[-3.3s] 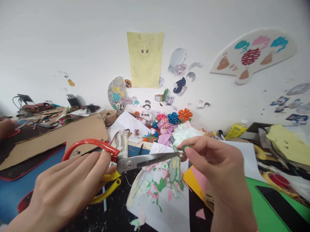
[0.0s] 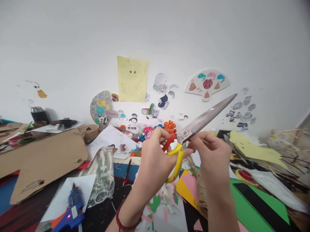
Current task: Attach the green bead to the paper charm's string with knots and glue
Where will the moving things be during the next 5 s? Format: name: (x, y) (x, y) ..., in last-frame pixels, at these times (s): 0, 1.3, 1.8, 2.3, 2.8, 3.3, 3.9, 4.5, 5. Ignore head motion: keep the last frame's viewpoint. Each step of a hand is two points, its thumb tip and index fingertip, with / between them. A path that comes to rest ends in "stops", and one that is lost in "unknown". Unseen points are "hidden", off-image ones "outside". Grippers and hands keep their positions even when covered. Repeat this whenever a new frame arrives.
red and yellow handled scissors: (184, 135) (145, 128) (146, 125) (165, 135) (163, 139) (161, 140) (162, 142) (165, 145) (164, 146)
paper character charm with string and green bead: hidden (152, 161) (157, 156) (185, 142) (194, 138) (190, 142) (193, 143) (195, 140) (193, 140)
left hand: (193, 151)/(169, 145) (161, 140)/(144, 138) (160, 133)/(145, 134) (164, 142)/(154, 132) (164, 148)/(154, 137) (157, 147)/(150, 140) (160, 150)/(149, 145) (165, 152)/(153, 148) (163, 154)/(145, 150)
right hand: (189, 133)/(190, 143) (169, 142)/(162, 145) (171, 144)/(173, 131) (205, 141)/(220, 125) (211, 142)/(232, 123) (214, 145)/(233, 126) (218, 146)/(246, 129) (221, 146)/(257, 136) (222, 145)/(255, 134)

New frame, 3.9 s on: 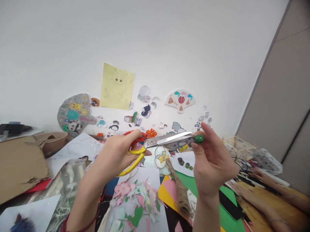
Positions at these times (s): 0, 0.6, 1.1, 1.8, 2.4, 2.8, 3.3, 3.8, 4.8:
red and yellow handled scissors: (150, 142) (153, 145) (153, 145) (148, 136) (149, 136) (149, 133) (153, 136) (152, 137) (150, 137)
paper character charm with string and green bead: (176, 139) (178, 136) (176, 137) (176, 142) (176, 158) (168, 160) (168, 162) (170, 155) (175, 144)
left hand: (149, 150)/(138, 146) (154, 151)/(142, 149) (152, 152)/(135, 150) (146, 145)/(138, 135) (154, 144)/(141, 139) (166, 145)/(154, 139) (170, 150)/(158, 140) unknown
right hand: (193, 140)/(206, 126) (194, 140)/(211, 128) (194, 139)/(210, 127) (192, 138)/(204, 126) (188, 141)/(191, 129) (180, 142)/(180, 131) (180, 141)/(176, 137) (180, 142)/(169, 138) (186, 139)/(191, 128)

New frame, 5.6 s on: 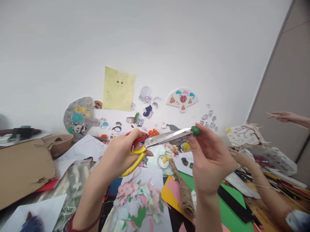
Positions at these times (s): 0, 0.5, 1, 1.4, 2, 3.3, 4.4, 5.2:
red and yellow handled scissors: (150, 142) (149, 143) (149, 143) (138, 132) (149, 131) (145, 130) (147, 130) (140, 124)
paper character charm with string and green bead: (178, 138) (179, 137) (179, 137) (176, 136) (158, 140) (148, 135) (148, 137) (146, 135)
left hand: (150, 150)/(138, 145) (150, 149)/(136, 148) (148, 150)/(135, 150) (149, 137)/(133, 141) (155, 141)/(139, 139) (143, 138)/(132, 135) (142, 142)/(130, 137) (144, 131)/(130, 133)
right hand: (189, 136)/(200, 125) (190, 137)/(202, 126) (191, 137)/(201, 126) (188, 135)/(196, 124) (174, 137)/(171, 138) (142, 152)/(141, 145) (149, 156)/(146, 150) (149, 146)/(150, 145)

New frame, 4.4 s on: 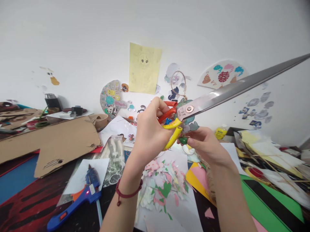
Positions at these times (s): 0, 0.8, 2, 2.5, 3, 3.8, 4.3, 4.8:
red and yellow handled scissors: (186, 111) (176, 103) (154, 98) (152, 96) (158, 102) (150, 151) stops
paper character charm with string and green bead: (186, 120) (182, 117) (176, 115) (177, 113) (175, 118) (176, 134) (171, 133) (183, 150)
left hand: (178, 125)/(166, 117) (179, 112)/(163, 113) (173, 107)/(155, 110) (177, 106)/(156, 108) (171, 108)/(156, 113) (153, 148)/(151, 145) (156, 140)/(154, 136) (154, 116)/(162, 112)
right hand: (185, 141)/(179, 133) (185, 130)/(183, 129) (183, 137)/(186, 131) (186, 131)/(188, 128) (189, 130)/(187, 129) (184, 131)/(186, 132) (180, 133)/(182, 132) (187, 140)/(188, 135)

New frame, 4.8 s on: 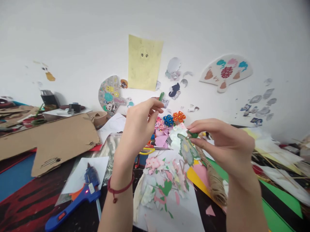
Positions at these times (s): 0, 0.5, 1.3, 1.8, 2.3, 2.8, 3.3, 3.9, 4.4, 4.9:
paper character charm with string and green bead: (187, 150) (183, 152) (187, 147) (190, 145) (187, 152) (189, 155) (185, 154) (187, 156) (188, 159) (187, 155)
left hand: (155, 113)/(164, 109) (193, 129)/(192, 132) (201, 133)/(201, 135) (205, 133)/(205, 136) (204, 139)/(208, 142) (203, 138)/(204, 140) (197, 134)/(201, 140) (196, 137)/(203, 141) (195, 134)/(200, 139) (194, 133)/(202, 137)
right hand: (191, 139)/(193, 133) (199, 138)/(207, 127) (211, 134)/(214, 128) (218, 132)/(228, 124) (217, 134)/(213, 137) (210, 134)/(212, 133) (204, 141)/(206, 129) (211, 135)/(208, 139) (208, 135)/(207, 139) (204, 134)/(204, 136)

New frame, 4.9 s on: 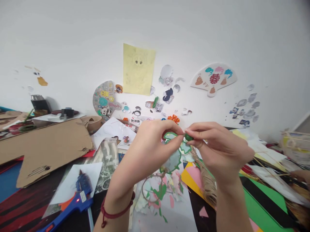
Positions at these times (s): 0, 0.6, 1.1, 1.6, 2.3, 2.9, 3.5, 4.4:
paper character charm with string and green bead: (174, 157) (173, 161) (173, 156) (172, 157) (170, 155) (189, 122) (184, 106) (198, 109)
left hand: (181, 136)/(188, 139) (179, 138)/(184, 141) (179, 136)/(186, 139) (177, 136)/(184, 139) (178, 133)/(182, 137) (178, 120)/(183, 122) (179, 113)/(174, 121) (189, 117)/(184, 123)
right hand: (190, 136)/(188, 138) (189, 138)/(186, 140) (189, 137)/(189, 134) (187, 138)/(186, 136) (184, 136)/(186, 132) (186, 126)/(181, 128) (181, 128)/(173, 125) (191, 129)/(181, 131)

